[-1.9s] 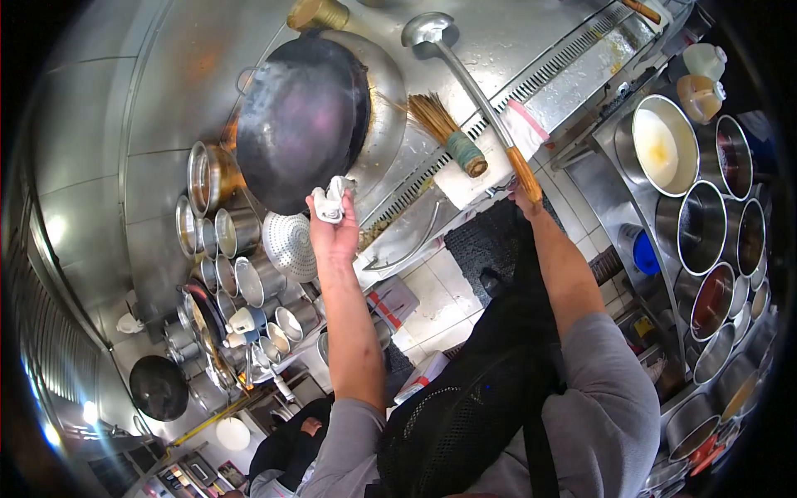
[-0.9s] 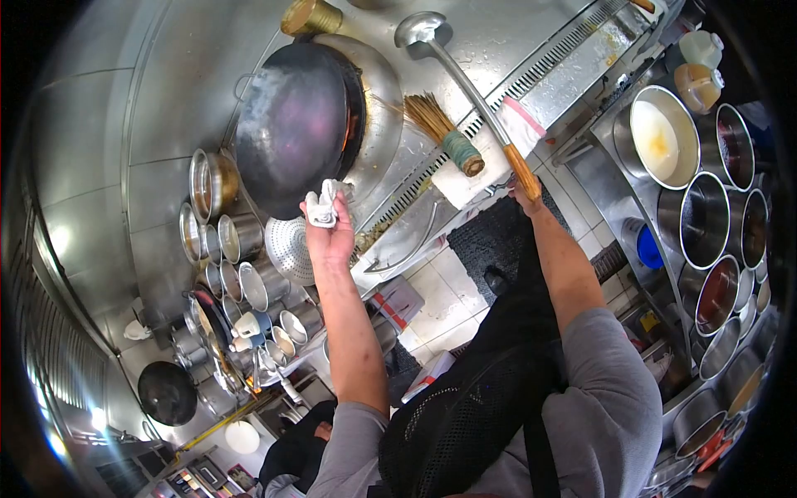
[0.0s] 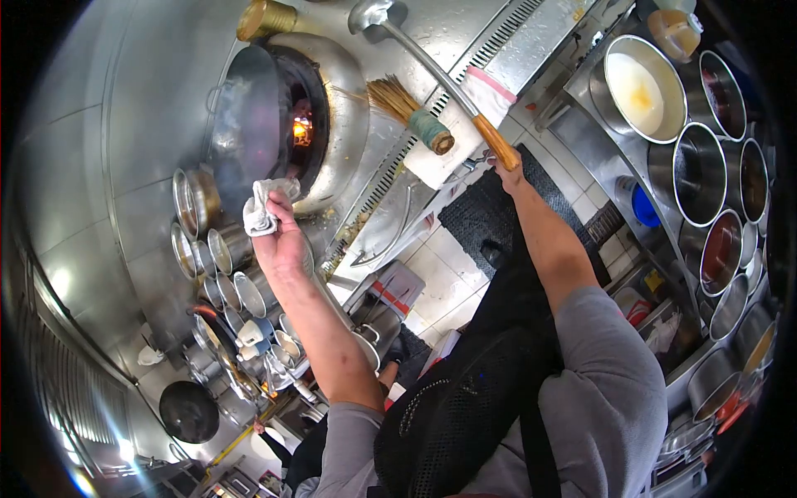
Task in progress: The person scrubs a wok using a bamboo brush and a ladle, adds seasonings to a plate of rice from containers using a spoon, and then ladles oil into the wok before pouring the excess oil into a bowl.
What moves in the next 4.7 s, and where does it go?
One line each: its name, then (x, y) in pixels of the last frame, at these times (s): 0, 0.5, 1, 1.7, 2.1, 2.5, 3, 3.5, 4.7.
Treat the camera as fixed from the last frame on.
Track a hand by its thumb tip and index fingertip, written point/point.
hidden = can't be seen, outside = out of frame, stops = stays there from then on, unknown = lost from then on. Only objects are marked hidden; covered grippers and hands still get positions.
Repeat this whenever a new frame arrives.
black wok: (247, 127) (247, 125) (248, 124) (247, 128) (245, 126) (258, 130) (265, 132) (256, 141) (257, 147)
steel ladle with wooden handle: (440, 75) (440, 75) (440, 75) (440, 75) (440, 75) (440, 75) (440, 62) (432, 44) (191, 206)
white folded cloth: (264, 207) (263, 207) (264, 206) (265, 206) (256, 206) (284, 206) (313, 206) (306, 216) (260, 327)
left hand: (250, 206)/(261, 189) (252, 207)/(263, 188) (253, 206)/(265, 187) (253, 204)/(261, 188) (242, 207)/(254, 189) (265, 202)/(278, 189) (286, 200)/(306, 192) (280, 223)/(298, 205) (250, 327)/(254, 314)
right hand: (489, 154)/(488, 147) (489, 155)/(488, 146) (489, 151)/(487, 145) (493, 150)/(487, 146) (508, 140)/(512, 143) (553, 136)/(550, 130) (488, 135)/(479, 91) (470, 130)/(476, 100) (171, 244)/(172, 243)

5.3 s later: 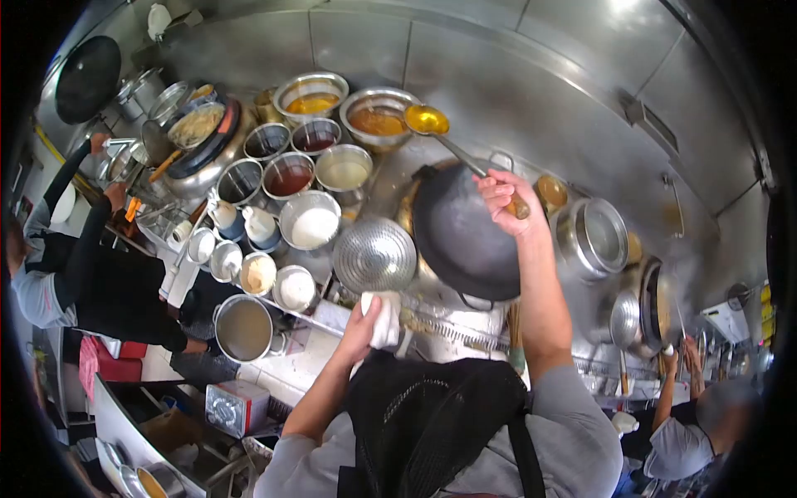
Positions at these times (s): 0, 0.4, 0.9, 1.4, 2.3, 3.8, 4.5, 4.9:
steel ladle with wooden handle: (466, 158) (510, 262) (526, 271) (499, 304) (444, 170) (476, 183) (505, 255) (521, 309)
white folded cloth: (384, 317) (446, 350) (456, 357) (425, 382) (319, 326) (340, 359) (432, 402) (417, 389)
left hand: (375, 298)/(383, 297) (433, 330)/(450, 334) (439, 340)/(457, 340) (403, 369)/(428, 367) (309, 311)/(332, 314) (316, 340)/(347, 338) (415, 385)/(443, 384) (400, 372)/(421, 368)
right hand: (495, 171)/(484, 177) (548, 291)/(548, 299) (545, 329)/(551, 307) (516, 355)/(514, 336) (417, 216)/(426, 199) (505, 210)/(503, 219) (525, 321)/(530, 301) (532, 372)/(541, 350)

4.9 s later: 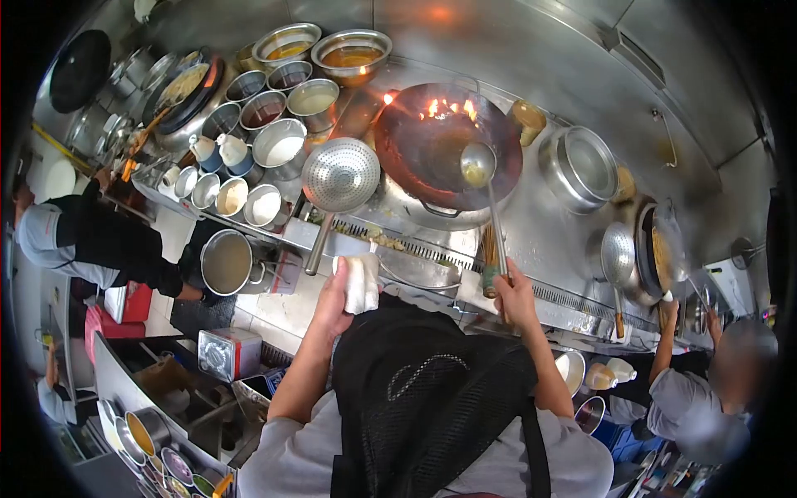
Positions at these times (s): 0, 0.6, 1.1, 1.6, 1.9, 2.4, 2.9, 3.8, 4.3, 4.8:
steel ladle with wooden handle: (496, 227) (502, 191) (462, 189) (467, 217) (477, 193) (462, 174) (439, 114) (326, 58) (385, 63) (475, 178)
white folded cloth: (360, 283) (353, 294) (379, 288) (364, 297) (359, 300) (353, 267) (307, 212) (242, 231) (291, 238) (369, 290)
left hand: (338, 258)/(367, 263) (337, 273)/(359, 273) (358, 264)/(390, 266) (343, 276)/(371, 276) (337, 279)/(364, 281) (336, 240)/(364, 250) (293, 192)/(313, 199) (232, 216)/(244, 214) (275, 222)/(292, 221) (361, 271)/(375, 271)
right hand: (497, 279)/(509, 257) (496, 237)/(506, 218) (486, 217)/(482, 220) (491, 237)/(489, 241) (481, 216)/(481, 216) (462, 219)/(466, 203) (439, 185)/(455, 159) (334, 56)/(337, 59) (420, 66)/(417, 72) (481, 211)/(479, 202)

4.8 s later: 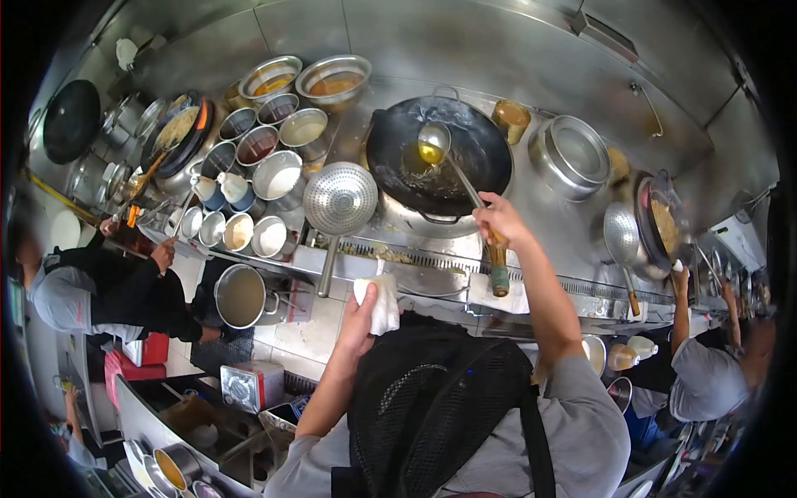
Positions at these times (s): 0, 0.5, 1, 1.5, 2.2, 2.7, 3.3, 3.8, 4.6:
steel ladle with wooden handle: (466, 182) (494, 222) (457, 189) (435, 219) (456, 202) (478, 214) (462, 214) (455, 210) (469, 188)
white folded cloth: (380, 303) (351, 312) (330, 314) (311, 301) (370, 295) (380, 307) (360, 306) (337, 299) (431, 219)
left hand: (370, 285)/(383, 284) (333, 297)/(354, 289) (311, 300)/(338, 293) (294, 288)/(314, 284) (353, 277)/(373, 276) (359, 293)/(379, 289) (339, 291)/(361, 287) (316, 282)/(343, 281) (423, 202)/(432, 210)
right hand: (477, 212)/(474, 204) (501, 277)/(508, 255) (461, 220)/(462, 208) (453, 239)/(451, 236) (477, 224)/(474, 226) (490, 235)/(487, 235) (476, 232)/(475, 233) (456, 234)/(460, 232) (499, 208)/(487, 207)

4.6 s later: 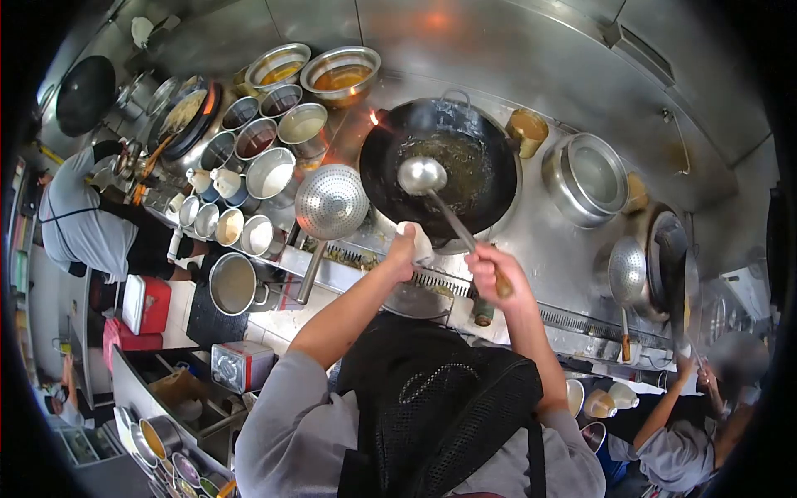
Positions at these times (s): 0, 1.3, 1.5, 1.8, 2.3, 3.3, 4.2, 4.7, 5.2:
black wok: (438, 169) (439, 171) (440, 169) (438, 167) (406, 124) (272, 48) (308, 15) (312, 15) (325, 8)
steel ladle with wooden handle: (453, 220) (464, 205) (499, 200) (505, 243) (457, 91) (280, 4) outside outside outside
white folded cloth: (416, 240) (417, 244) (419, 245) (418, 244) (376, 201) (290, 93) (284, 78) (286, 73) (283, 67)
left hand: (409, 222)/(419, 230) (426, 235)/(426, 232) (430, 237)/(431, 235) (427, 238)/(427, 234) (382, 195)/(383, 188) (291, 83)/(278, 88) (302, 86)/(276, 72) (304, 82)/(279, 65) (301, 77)/(275, 60)
right hand: (483, 248)/(472, 242) (476, 244)/(474, 227) (517, 274)/(522, 240) (527, 331)/(533, 296) (469, 184)/(475, 146) (292, 19)/(295, 14) (321, 13)/outside (337, 14)/outside (337, 8)/outside

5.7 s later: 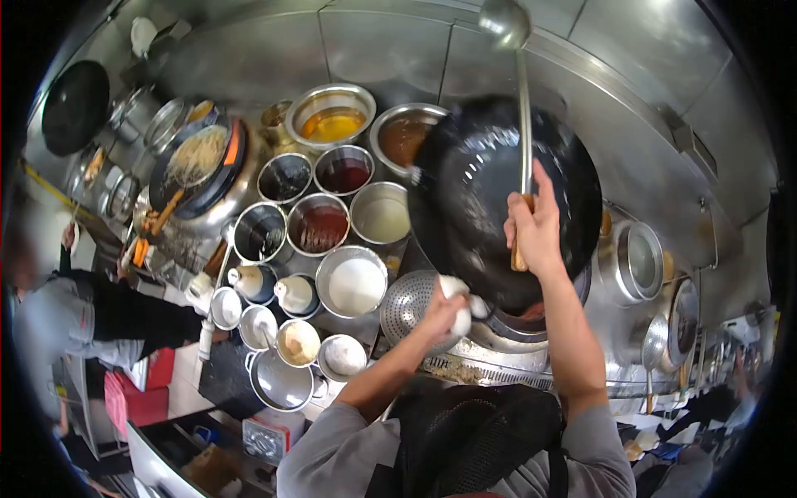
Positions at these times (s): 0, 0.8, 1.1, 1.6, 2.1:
black wok: (502, 202) (532, 282) (536, 281) (548, 298) (569, 312)
steel ladle with wooden handle: (524, 127) (458, 194) (482, 190) (551, 243) (613, 358)
white folded cloth: (457, 306) (489, 352) (489, 350) (497, 355) (464, 404)
left hand: (465, 299)/(458, 277) (500, 337)/(488, 333) (499, 338)/(486, 333) (508, 344)/(502, 339) (472, 400)/(459, 389)
right hand: (514, 198)/(530, 165) (461, 229)/(469, 210) (489, 226)/(490, 203) (558, 297)/(555, 267) (609, 404)/(617, 383)

